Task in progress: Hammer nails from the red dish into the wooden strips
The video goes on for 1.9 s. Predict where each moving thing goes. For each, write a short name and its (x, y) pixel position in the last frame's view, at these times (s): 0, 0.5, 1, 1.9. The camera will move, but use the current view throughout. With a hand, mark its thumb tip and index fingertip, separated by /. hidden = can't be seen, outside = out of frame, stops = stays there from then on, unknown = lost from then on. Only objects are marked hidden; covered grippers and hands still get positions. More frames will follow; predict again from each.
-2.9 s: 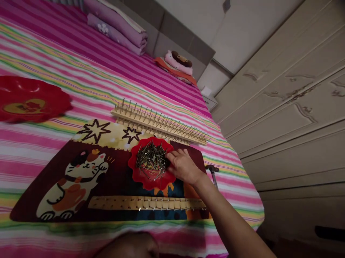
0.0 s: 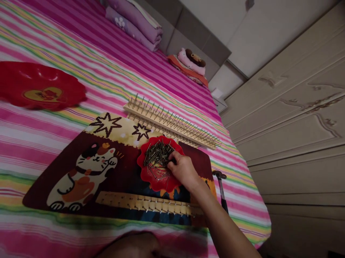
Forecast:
right hand: (171, 163)/(167, 161) (170, 148)/(167, 146) (166, 168)/(162, 166) (159, 161)/(157, 154)

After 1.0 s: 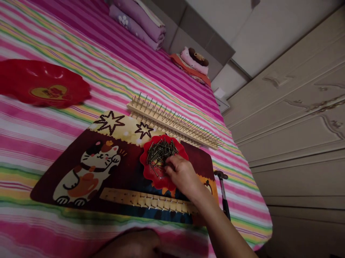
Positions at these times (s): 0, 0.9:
right hand: (168, 166)/(165, 164) (162, 159)/(160, 153)

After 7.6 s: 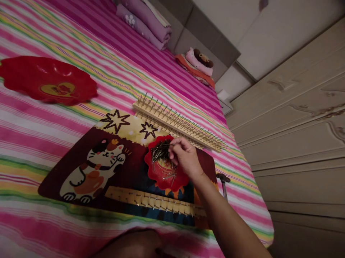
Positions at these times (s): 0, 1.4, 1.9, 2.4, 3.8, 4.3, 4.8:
left hand: outside outside outside outside (158, 257)/outside outside unknown
right hand: (173, 146)/(172, 145) (187, 167)/(181, 168) (179, 169)/(172, 169) (191, 176)/(184, 174) (191, 154)/(188, 154) (189, 177)/(184, 176) (180, 179)/(174, 176)

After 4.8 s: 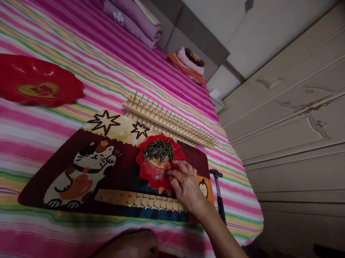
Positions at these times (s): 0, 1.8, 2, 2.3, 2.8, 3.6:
right hand: (172, 177)/(166, 175) (181, 150)/(178, 151) (202, 184)/(198, 183) outside outside unknown

